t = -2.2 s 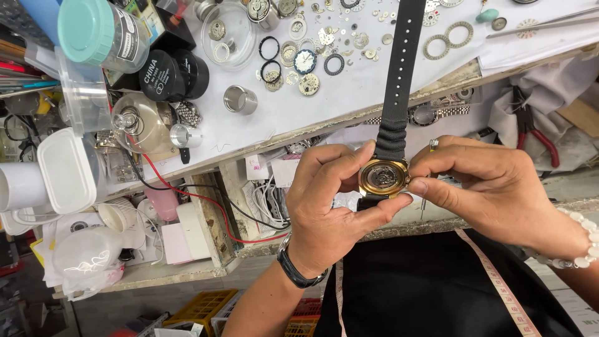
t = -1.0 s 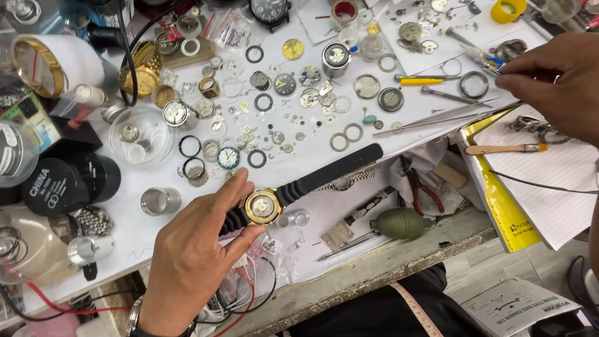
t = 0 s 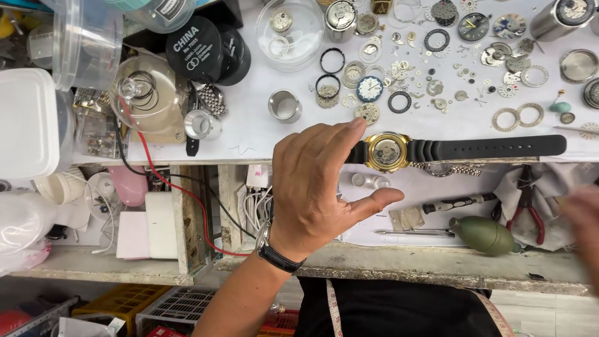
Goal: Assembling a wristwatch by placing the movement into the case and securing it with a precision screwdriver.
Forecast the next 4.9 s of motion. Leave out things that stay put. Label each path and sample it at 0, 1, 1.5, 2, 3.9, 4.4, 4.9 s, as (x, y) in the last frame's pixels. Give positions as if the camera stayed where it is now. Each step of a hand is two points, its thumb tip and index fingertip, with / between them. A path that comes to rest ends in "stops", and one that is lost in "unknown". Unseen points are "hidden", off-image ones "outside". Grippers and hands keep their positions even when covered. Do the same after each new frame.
precision screwdriver with green band: hidden hidden hidden (507, 249) (319, 184) (336, 172) (341, 175)
small teal lump of putty: (560, 108) (560, 108) (560, 108) (560, 108) (581, 107) hidden hidden
left hand: (407, 191)/(356, 128) (423, 238)/(392, 225) (415, 229)/(394, 205) (450, 265)/(449, 242) (341, 178)/(329, 164) (357, 164)/(344, 155) (361, 166)/(350, 154)
right hand: (562, 198)/(563, 215) outside unknown

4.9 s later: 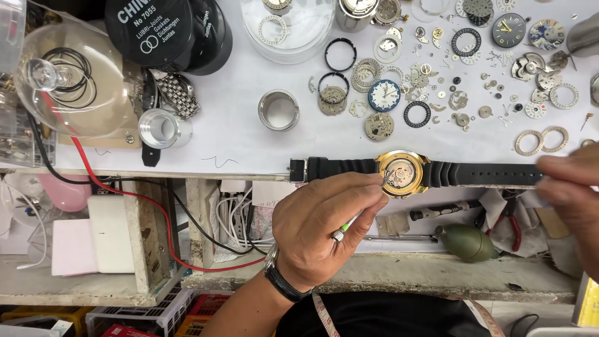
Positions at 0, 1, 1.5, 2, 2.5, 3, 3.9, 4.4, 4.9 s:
precision screwdriver with green band: (358, 212) (353, 223) (353, 222) (353, 222) (350, 223) (349, 222) (349, 222) (363, 224) (359, 223)
small teal lump of putty: hidden hidden hidden hidden hidden hidden (412, 167) (423, 162) (409, 165)
left hand: (380, 199)/(373, 189) (357, 187)/(370, 189) (359, 187)/(370, 188) (363, 190)/(370, 189) (360, 191)/(369, 189) (365, 193)/(369, 188) (377, 206)/(370, 199) (387, 208)/(383, 202) (384, 206)/(381, 199)

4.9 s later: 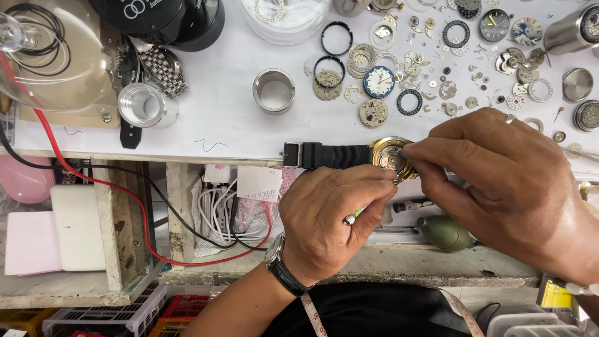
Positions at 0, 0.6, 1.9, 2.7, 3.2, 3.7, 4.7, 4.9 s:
small teal lump of putty: (404, 154) (404, 155) hidden (402, 165) (407, 170) hidden hidden hidden
right hand: (419, 160)/(412, 149) (419, 157)/(413, 150) (410, 171)/(400, 157) (419, 159)/(412, 153) (423, 165)/(417, 154) (417, 168)/(407, 157) (414, 161)/(411, 153) (416, 177)/(408, 166)

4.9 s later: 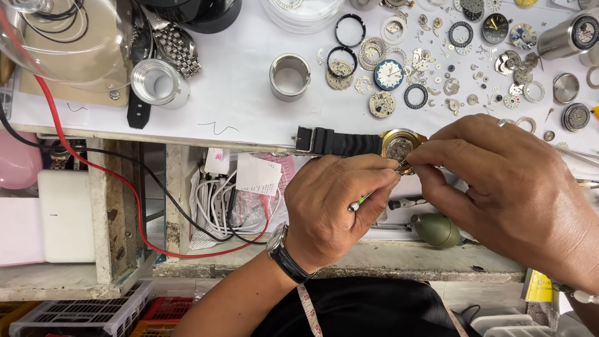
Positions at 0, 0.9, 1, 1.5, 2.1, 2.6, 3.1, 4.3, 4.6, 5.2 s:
precision screwdriver with green band: (368, 196) (374, 186) (373, 187) (372, 188) (370, 198) (435, 258) (503, 259) (483, 201) (461, 189) (456, 188)
small teal lump of putty: hidden (421, 158) (417, 153) (419, 151) (536, 136) (480, 129) stops
left hand: (393, 178)/(388, 174) (397, 174)/(392, 165) (394, 173)/(391, 166) (393, 173)/(390, 168) (393, 196)/(387, 186) (447, 266)/(440, 246) (488, 274)/(458, 239) (429, 215)/(358, 187) (422, 190)/(373, 153) (424, 181)/(373, 152)
right hand: (420, 167)/(413, 156) (429, 155)/(424, 148) (424, 155)/(420, 148) (421, 156)/(418, 148) (546, 141)/(542, 131) (488, 138)/(498, 125) (490, 262)/(467, 228) (466, 190)/(476, 185) (444, 175)/(450, 176) (441, 176)/(442, 176)

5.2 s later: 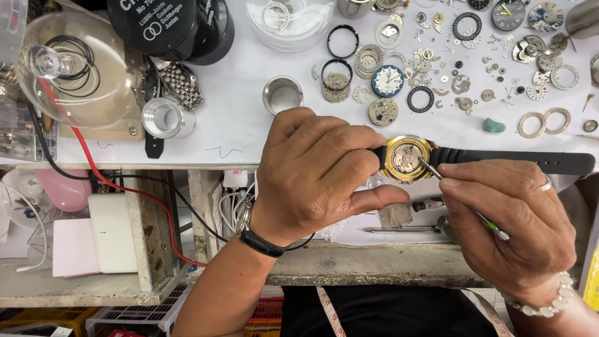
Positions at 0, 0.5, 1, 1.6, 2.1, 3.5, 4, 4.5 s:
precision screwdriver with green band: (464, 198) (465, 205) (465, 199) (458, 194) (446, 203) (457, 214) (467, 196) (448, 196)
right hand: (447, 186)/(447, 186) (449, 190)/(448, 191) (448, 184)/(447, 184) (442, 177)/(443, 180) (428, 188)/(423, 187) (439, 197)/(436, 198) (449, 177)/(447, 180) (429, 177)/(429, 183)

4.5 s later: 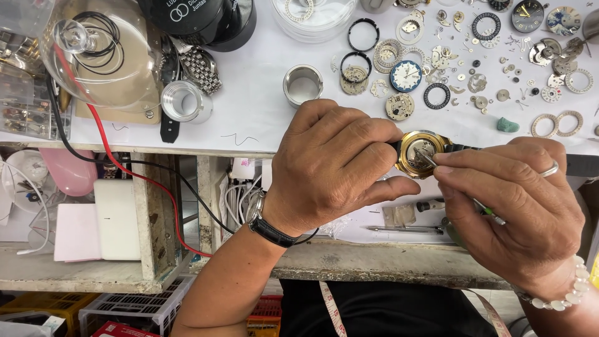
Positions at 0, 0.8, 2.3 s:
precision screwdriver with green band: (461, 188) (478, 184) hidden
left hand: (427, 189)/(378, 161) (429, 189)/(379, 160) (466, 221)/(417, 172)
right hand: (443, 170)/(443, 174) (462, 165)/(458, 169) unknown

